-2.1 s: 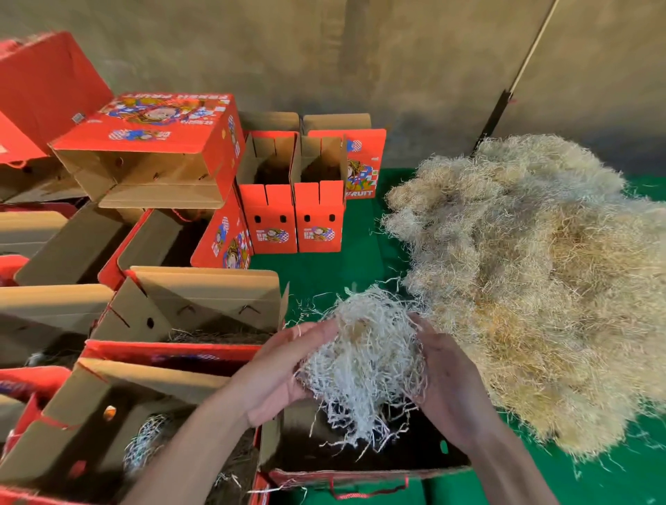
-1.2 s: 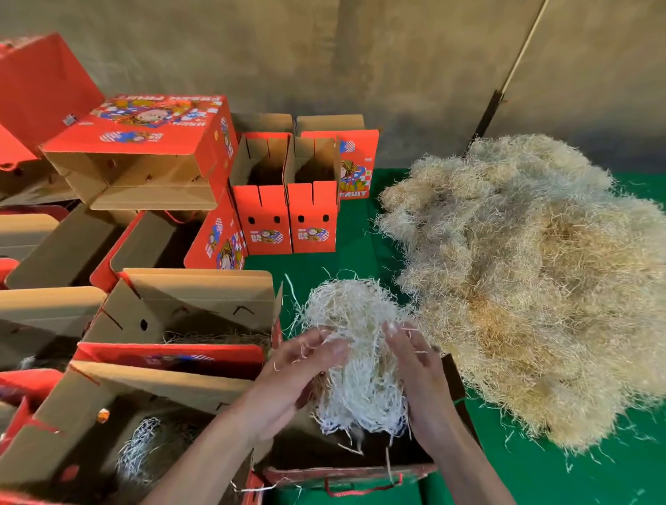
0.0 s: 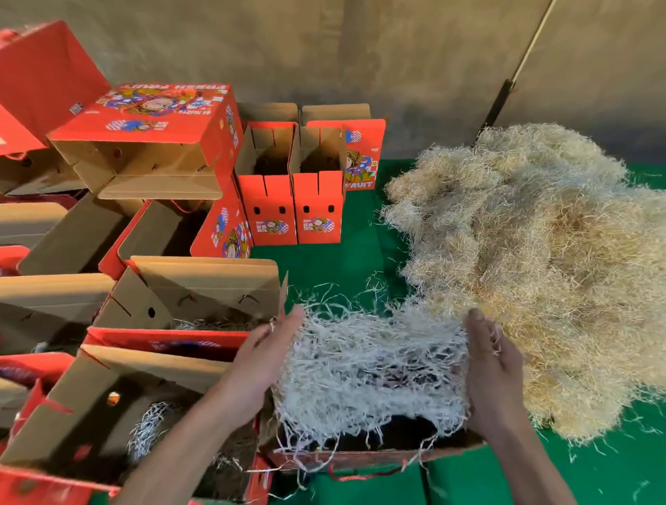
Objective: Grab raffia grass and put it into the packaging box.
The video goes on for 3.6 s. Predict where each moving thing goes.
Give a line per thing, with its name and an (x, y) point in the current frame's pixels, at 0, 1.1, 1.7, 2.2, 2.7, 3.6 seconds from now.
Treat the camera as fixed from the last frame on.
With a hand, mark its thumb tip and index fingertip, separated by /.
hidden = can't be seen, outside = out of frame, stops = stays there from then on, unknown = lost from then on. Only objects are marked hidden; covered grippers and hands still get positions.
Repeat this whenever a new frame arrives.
bunch of raffia grass: (369, 373) (363, 411) (349, 427) (354, 426) (359, 428) (348, 432)
left hand: (306, 309)/(289, 319) (314, 408)/(326, 359) (307, 432)/(300, 418) (295, 427)/(299, 415) (318, 420)/(326, 407) (306, 427)/(306, 415)
right hand: (473, 315)/(450, 312) (406, 409)/(397, 380) (374, 438)/(357, 427) (399, 412)/(398, 412) (392, 442)/(390, 432) (373, 414)/(371, 412)

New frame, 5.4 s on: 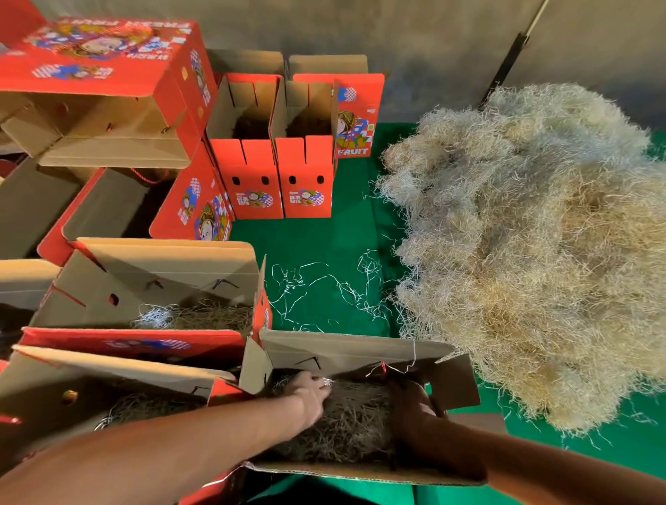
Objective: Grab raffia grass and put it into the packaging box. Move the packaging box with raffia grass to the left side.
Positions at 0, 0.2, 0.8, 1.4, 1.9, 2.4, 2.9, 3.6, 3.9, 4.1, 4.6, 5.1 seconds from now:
red fruit packaging box: (362, 411) (362, 411) (362, 411) (362, 411) (364, 411) (372, 392) (379, 235) (20, 222) outside outside outside outside

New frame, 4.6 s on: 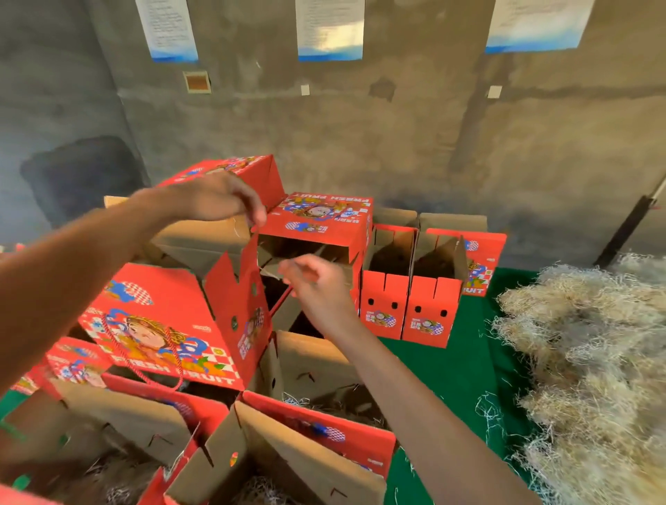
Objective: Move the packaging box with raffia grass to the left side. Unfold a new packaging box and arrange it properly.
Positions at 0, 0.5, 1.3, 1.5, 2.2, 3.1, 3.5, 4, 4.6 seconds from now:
red fruit packaging box: (172, 307) (259, 372) stops
red fruit packaging box: (315, 231) (321, 227) (319, 227) (340, 218) (522, 353) outside outside stops
left hand: (245, 215)/(263, 223) (318, 261)/(326, 230) (330, 212)/(339, 202) (358, 186)/(361, 185) (568, 265)/(543, 272) (556, 501)/(539, 491) (654, 460)/(637, 442) outside outside
right hand: (285, 261)/(281, 270) (355, 273)/(350, 266) (372, 245)/(374, 235) (410, 223)/(406, 222) outside (622, 487)/(613, 495) outside outside outside

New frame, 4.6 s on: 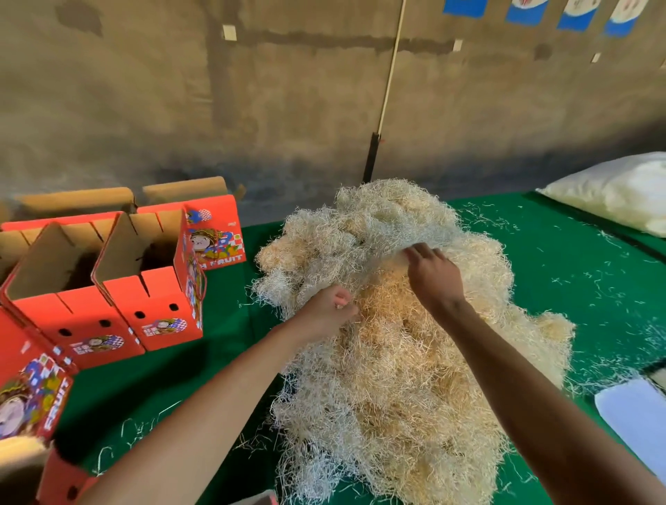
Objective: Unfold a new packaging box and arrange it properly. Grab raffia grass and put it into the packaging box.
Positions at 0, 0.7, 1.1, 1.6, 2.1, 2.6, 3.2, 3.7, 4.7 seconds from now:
bunch of raffia grass: (401, 266) (211, 386) outside outside outside outside outside outside outside
left hand: (358, 306)/(351, 296) (156, 337)/(202, 337) (153, 501)/(139, 459) outside outside outside outside/(111, 470) outside/(66, 477) outside/(90, 462)
right hand: (417, 266)/(407, 247) (256, 340)/(264, 317) outside outside/(255, 474) (258, 492)/(305, 435) (198, 477)/(206, 432) outside/(182, 446) (255, 436)/(255, 434) (111, 484)/(205, 393)

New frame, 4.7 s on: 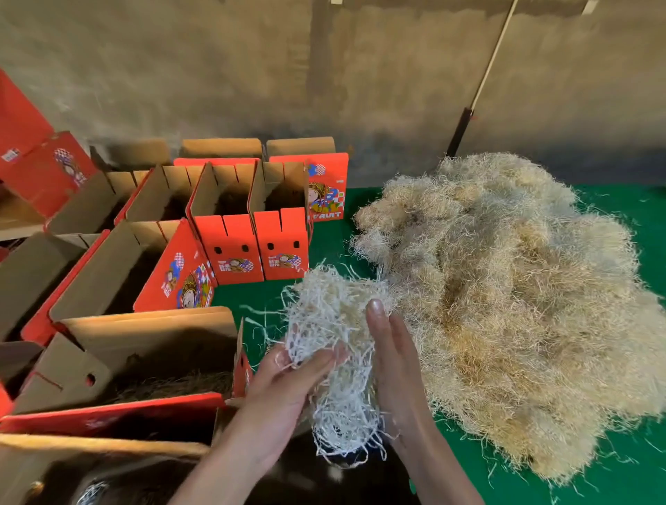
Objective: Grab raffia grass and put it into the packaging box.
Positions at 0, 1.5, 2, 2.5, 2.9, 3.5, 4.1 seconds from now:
bunch of raffia grass: (335, 354) (363, 381) (346, 365) (331, 354) (323, 384) (320, 397) (322, 386)
left hand: (345, 357)/(304, 322) (311, 309)/(331, 318) (317, 344)/(325, 333) (250, 329)/(269, 317) (288, 367)/(303, 345) (300, 352)/(284, 332) (245, 360)/(261, 348)
right hand: (380, 313)/(386, 292) (405, 323)/(397, 308) (434, 306)/(425, 349) (438, 298)/(423, 299) (384, 331)/(392, 307) (379, 314)/(358, 322) (437, 320)/(413, 311)

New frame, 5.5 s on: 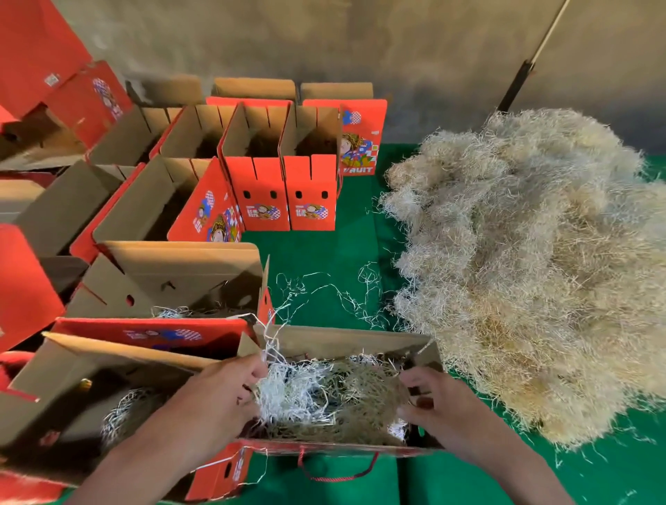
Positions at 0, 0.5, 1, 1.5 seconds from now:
bunch of raffia grass: (328, 396) (330, 411) stops
left hand: (265, 402)/(272, 377) (309, 406)/(307, 407) (307, 403)/(306, 397) (290, 412)/(288, 407)
right hand: (394, 405)/(395, 377) (362, 403)/(352, 391) (331, 414)/(332, 394) (358, 404)/(357, 400)

